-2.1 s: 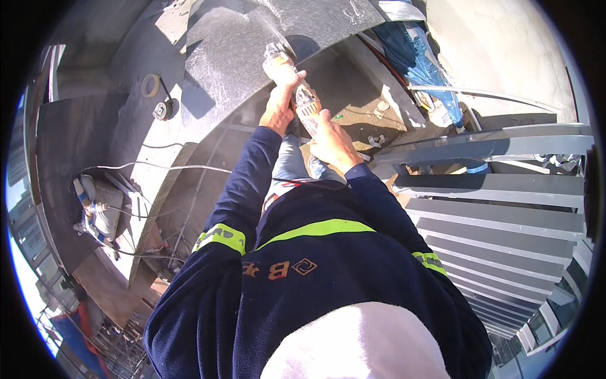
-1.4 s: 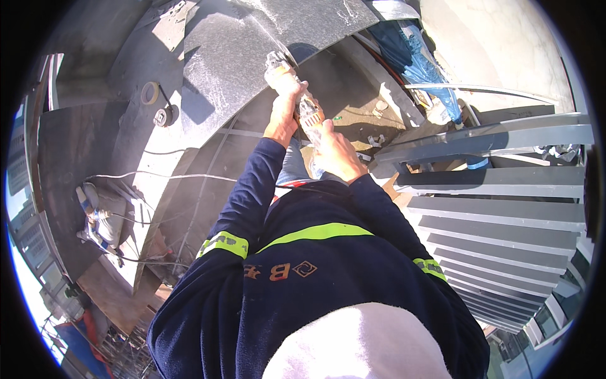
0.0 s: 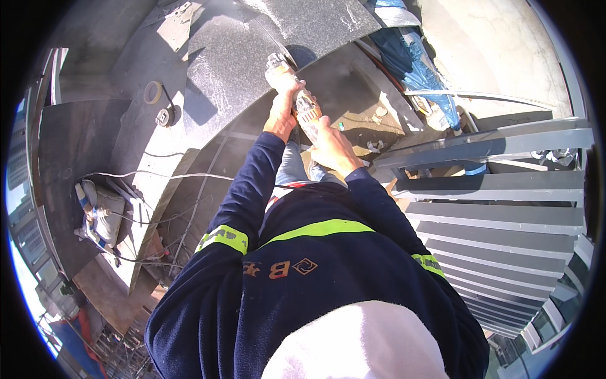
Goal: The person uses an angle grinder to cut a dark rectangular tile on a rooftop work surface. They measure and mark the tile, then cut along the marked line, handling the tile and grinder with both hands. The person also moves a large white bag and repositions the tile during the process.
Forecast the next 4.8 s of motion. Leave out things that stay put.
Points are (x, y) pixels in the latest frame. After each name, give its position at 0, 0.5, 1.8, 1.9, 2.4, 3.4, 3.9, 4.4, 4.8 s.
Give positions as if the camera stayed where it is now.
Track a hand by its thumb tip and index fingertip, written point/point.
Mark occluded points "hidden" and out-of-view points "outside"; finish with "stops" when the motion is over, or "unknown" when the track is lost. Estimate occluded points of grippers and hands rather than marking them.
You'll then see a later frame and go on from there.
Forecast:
orange angle grinder: (295, 92) (294, 91) (301, 101) (301, 101) (296, 94) (262, 88) (173, 146) (140, 175) (147, 153)
left hand: (300, 84)/(302, 85) (299, 84)/(302, 85) (306, 94)/(307, 95) (306, 93)/(307, 94) (301, 87)/(303, 89) (277, 88)/(265, 86) (173, 142)/(167, 144) (141, 169)/(142, 166) (150, 149)/(149, 148)
right hand: (316, 146)/(325, 125) (316, 146)/(324, 124) (321, 155)/(329, 137) (321, 155)/(329, 136) (319, 149)/(326, 128) (296, 143)/(301, 120) (211, 171)/(214, 165) (204, 187)/(203, 178) (199, 184)/(197, 177)

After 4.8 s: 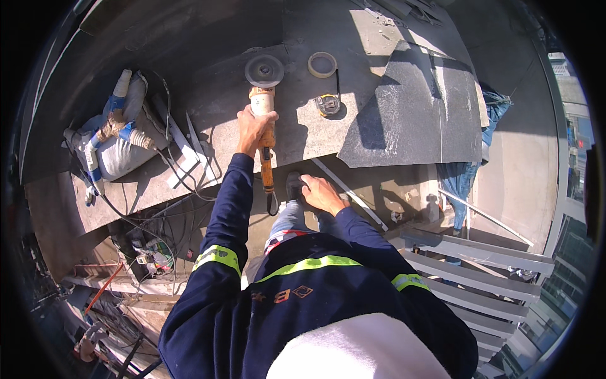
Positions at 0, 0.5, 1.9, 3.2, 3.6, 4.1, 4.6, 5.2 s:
dark irregular tile offcut: (396, 116) (396, 116) (397, 128) (375, 234) (386, 182) (404, 168) (420, 166) (429, 177)
left hand: (276, 115)/(265, 109) (265, 115)/(251, 110) (334, 171)/(329, 167) (343, 236)/(343, 237) (365, 194)/(364, 193) (407, 193)/(404, 189) (434, 198)/(429, 194) (425, 208)/(420, 202)
right hand: (304, 190)/(302, 180) (345, 205)/(343, 199) (430, 168)/(420, 167) (391, 245)/(386, 253) (404, 180)/(403, 185) (408, 196)/(415, 183) (429, 200)/(429, 196) (434, 200)/(433, 201)

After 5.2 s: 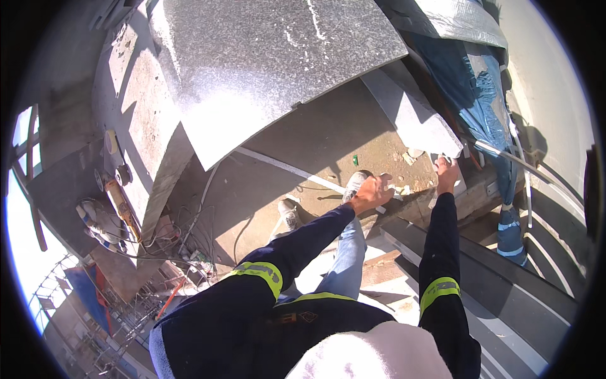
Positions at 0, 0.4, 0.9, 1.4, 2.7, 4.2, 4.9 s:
dark rectangular tile: (275, 57) (275, 57) (212, 15) (207, 84) (156, 142) (161, 125) (175, 122)
left hand: (391, 192)/(386, 178) (246, 224)/(253, 221) (224, 88)/(250, 99) (263, 174)/(289, 177) (172, 191)/(188, 196) (170, 187)/(177, 190) (126, 204)/(119, 209)
right hand: (439, 156)/(443, 156) (363, 204)/(353, 201) (350, 48)/(374, 66) (353, 97)/(382, 81) (261, 101)/(288, 99) (230, 69)/(256, 78) (262, 46)/(295, 49)

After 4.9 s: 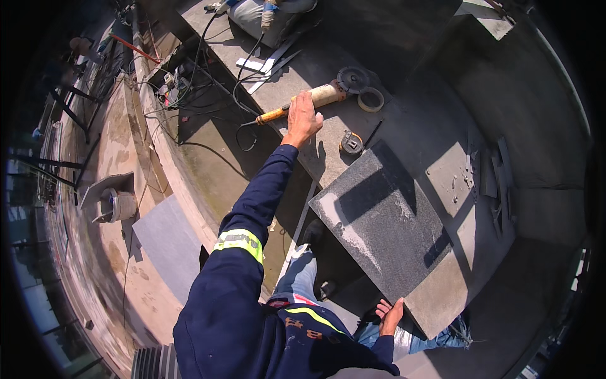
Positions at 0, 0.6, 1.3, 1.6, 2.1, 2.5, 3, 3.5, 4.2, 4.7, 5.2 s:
orange angle grinder: (314, 98) (307, 105) (265, 310) (235, 314) (207, 181) (256, 105) (299, 112) (262, 121) (162, 52) (184, 29) (201, 12)
left hand: (320, 116)/(314, 97) (318, 108)/(307, 92) (266, 300)/(263, 286) (233, 303)/(235, 289) (225, 189)/(215, 168) (271, 118)/(269, 98) (309, 126)/(309, 106) (259, 138)/(266, 115) (170, 59)/(161, 55) (192, 25)/(186, 26) (213, 9)/(207, 10)
right hand: (403, 299)/(397, 297) (392, 299)/(387, 300) (303, 329)/(306, 309) (306, 306)/(317, 288) (237, 225)/(242, 217) (273, 242)/(277, 237) (299, 274)/(301, 271) (277, 200)/(279, 195) (294, 57)/(293, 57) (292, 57)/(296, 61) (273, 22)/(296, 24)

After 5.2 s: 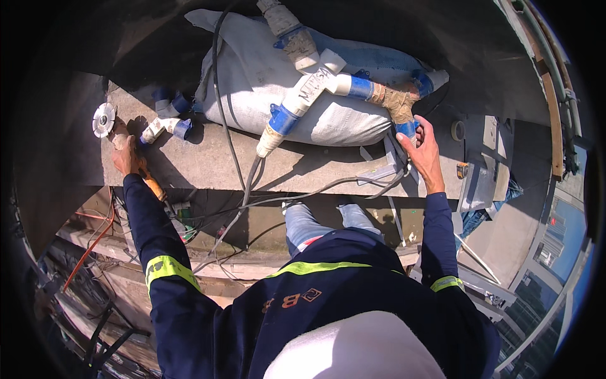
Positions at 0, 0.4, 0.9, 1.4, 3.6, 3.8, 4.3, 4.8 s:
orange angle grinder: (130, 154) (140, 137) stops
blue and white power plug splitter assembly: (355, 87) (365, 89) (359, 101) (281, 134) (231, 182) (237, 186) (270, 195) (252, 231)
large white woven bag: (308, 90) (308, 90) (308, 90) (308, 90) (308, 90) (308, 90) (323, 91) (338, 96)
metal L-shaped square: (386, 171) (386, 171) (386, 171) (386, 171) (478, 146) (484, 146) (498, 148) (498, 148)
left hand: (136, 134)/(125, 142) (143, 126)/(125, 137) (297, 122)/(278, 90) (251, 149)/(232, 136) (238, 201)/(215, 190) (236, 211)/(213, 201) (256, 215)/(232, 210) (259, 257)/(238, 258)
right hand: (404, 137)/(419, 120) (400, 133)/(420, 118) (391, 148)/(413, 135) (340, 173)/(359, 146) (475, 146)/(479, 139) (491, 139)/(494, 139) (409, 88)/(410, 73) (425, 99)/(423, 94)

